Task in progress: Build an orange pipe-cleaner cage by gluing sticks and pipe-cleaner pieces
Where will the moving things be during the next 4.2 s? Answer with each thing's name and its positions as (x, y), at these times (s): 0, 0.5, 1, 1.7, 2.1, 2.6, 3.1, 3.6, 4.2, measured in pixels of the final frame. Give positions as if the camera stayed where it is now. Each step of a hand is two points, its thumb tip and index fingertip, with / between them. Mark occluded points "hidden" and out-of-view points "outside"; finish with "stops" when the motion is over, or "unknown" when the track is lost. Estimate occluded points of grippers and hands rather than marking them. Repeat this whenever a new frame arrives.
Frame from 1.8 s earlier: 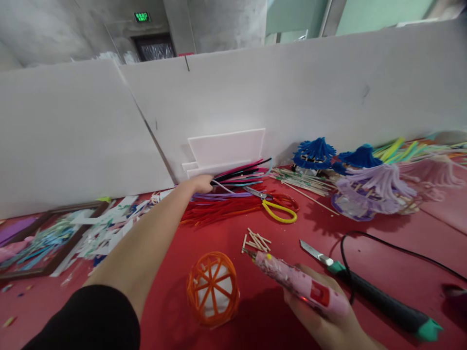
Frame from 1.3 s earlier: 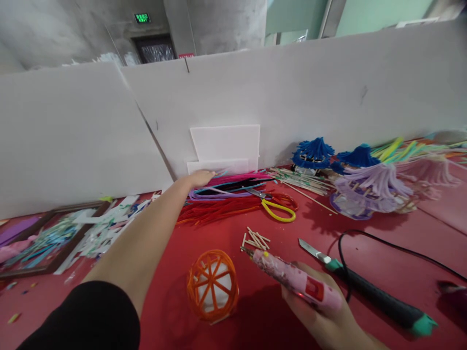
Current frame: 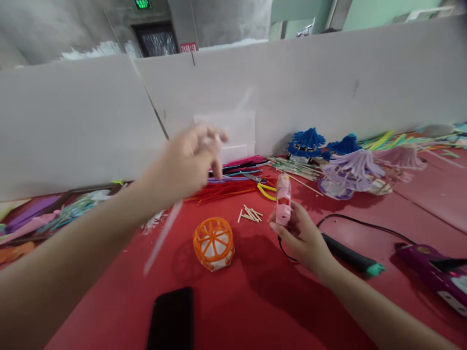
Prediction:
pink hot glue gun: (283, 200) (296, 203) (294, 201) (289, 202) (287, 205) stops
long translucent glue stick: (197, 180) (219, 290) (219, 292) (215, 286) (217, 291) (224, 298) (225, 302) (223, 299) (214, 301)
left hand: (220, 141)/(227, 146) (256, 258)/(262, 240) (249, 260)/(260, 250) (244, 257)/(251, 248) (240, 257)/(249, 257) (248, 264)/(259, 261) (252, 261)/(262, 253) (251, 257)/(259, 252) (249, 253)/(258, 255)
right hand: (271, 221)/(277, 209) (278, 220)/(291, 207) (276, 222)/(291, 207) (274, 222)/(285, 206) (272, 223)/(281, 208) (271, 223)/(277, 209) (271, 223)/(276, 210) (275, 220)/(282, 204) (274, 222)/(282, 205)

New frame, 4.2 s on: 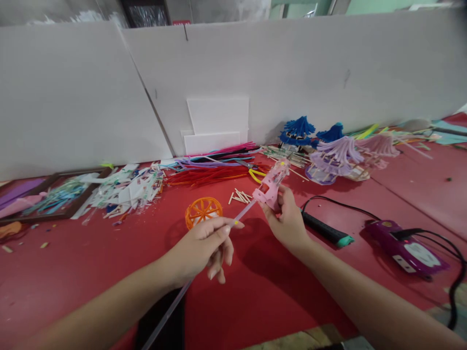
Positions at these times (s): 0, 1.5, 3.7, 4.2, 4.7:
pink hot glue gun: (271, 185) (280, 193) (289, 185) (283, 207) (277, 230)
long translucent glue stick: (202, 267) (219, 280) (372, 210) (347, 223) (323, 235)
orange pipe-cleaner cage: (204, 214) (204, 214) (204, 214) (202, 222) (202, 227)
left hand: (236, 227)/(244, 230) (240, 239)/(243, 233) (163, 202)/(156, 182) (219, 239)/(189, 201) (219, 243)/(200, 211)
right hand: (261, 203)/(269, 188) (264, 211)/(274, 196) (275, 200)/(277, 203) unknown

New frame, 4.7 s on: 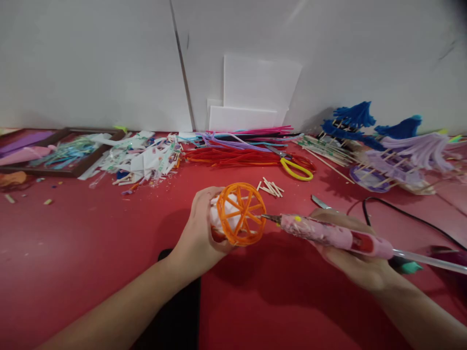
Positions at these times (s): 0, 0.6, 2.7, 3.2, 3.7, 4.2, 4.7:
pink hot glue gun: (332, 235) (344, 243) (343, 233) (344, 232) (352, 217) (338, 183) (345, 179)
long translucent glue stick: (431, 262) (433, 264) (438, 258) (440, 257) (448, 239) (431, 208) (452, 221)
orange pipe-cleaner cage: (239, 214) (239, 214) (242, 221) (243, 221) (244, 222) (270, 246) (270, 246)
left hand: (247, 236)/(226, 193) (246, 241)/(226, 190) (246, 237)/(232, 193) (247, 240)/(232, 193) (245, 238)/(233, 193) (247, 283)/(260, 224) (263, 185)/(258, 181)
right hand: (315, 239)/(318, 245) (328, 245)/(313, 237) (330, 239)/(328, 246) (330, 237)/(330, 246) (335, 225)/(329, 224) (325, 198)/(346, 205) (329, 196)/(344, 205)

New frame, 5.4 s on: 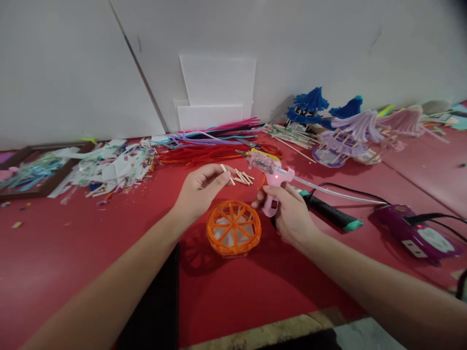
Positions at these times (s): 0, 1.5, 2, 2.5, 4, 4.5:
pink hot glue gun: (272, 172) (284, 195) hidden hidden hidden (276, 190)
long translucent glue stick: (338, 193) (337, 180) stops
short wooden stick: (228, 175) (206, 190) (206, 185) (235, 195) (228, 201) (227, 203)
left hand: (231, 174)/(232, 180) (216, 186)/(214, 184) (229, 190)/(215, 176) (228, 285)/(221, 188) (238, 274)/(231, 198) (238, 274)/(232, 199)
right hand: (264, 187)/(271, 192) (293, 194)/(298, 198) (219, 183)/(214, 179) (242, 189)/(242, 182) (239, 201)/(235, 197) (238, 202)/(236, 199)

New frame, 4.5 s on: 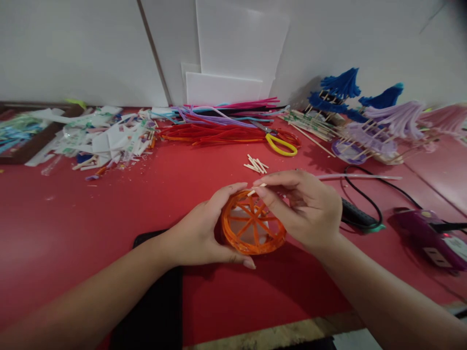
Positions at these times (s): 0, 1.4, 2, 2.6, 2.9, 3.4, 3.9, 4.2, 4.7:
right hand: (260, 190)/(259, 186) (261, 180)/(266, 177) (260, 177)/(263, 176) (260, 178)/(263, 175) (259, 177)/(263, 174) (263, 176)/(265, 173) (266, 190)/(260, 184) (264, 191)/(258, 187) (262, 189)/(252, 189)

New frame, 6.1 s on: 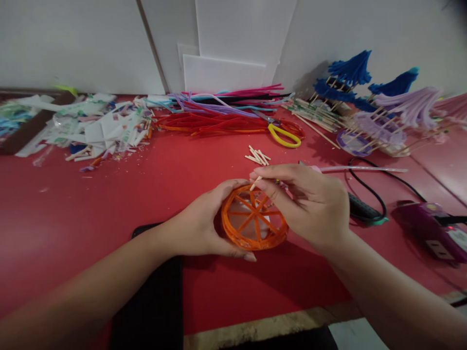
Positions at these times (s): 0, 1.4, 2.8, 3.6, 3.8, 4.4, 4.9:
long translucent glue stick: (365, 168) hidden (379, 171) stops
short wooden stick: (255, 184) (249, 181) stops
left hand: (254, 266)/(256, 185) (252, 274)/(249, 183) (239, 191)/(243, 187) (239, 193)/(241, 195) (238, 192)/(241, 193) (236, 193)/(243, 189) (236, 193)/(242, 188)

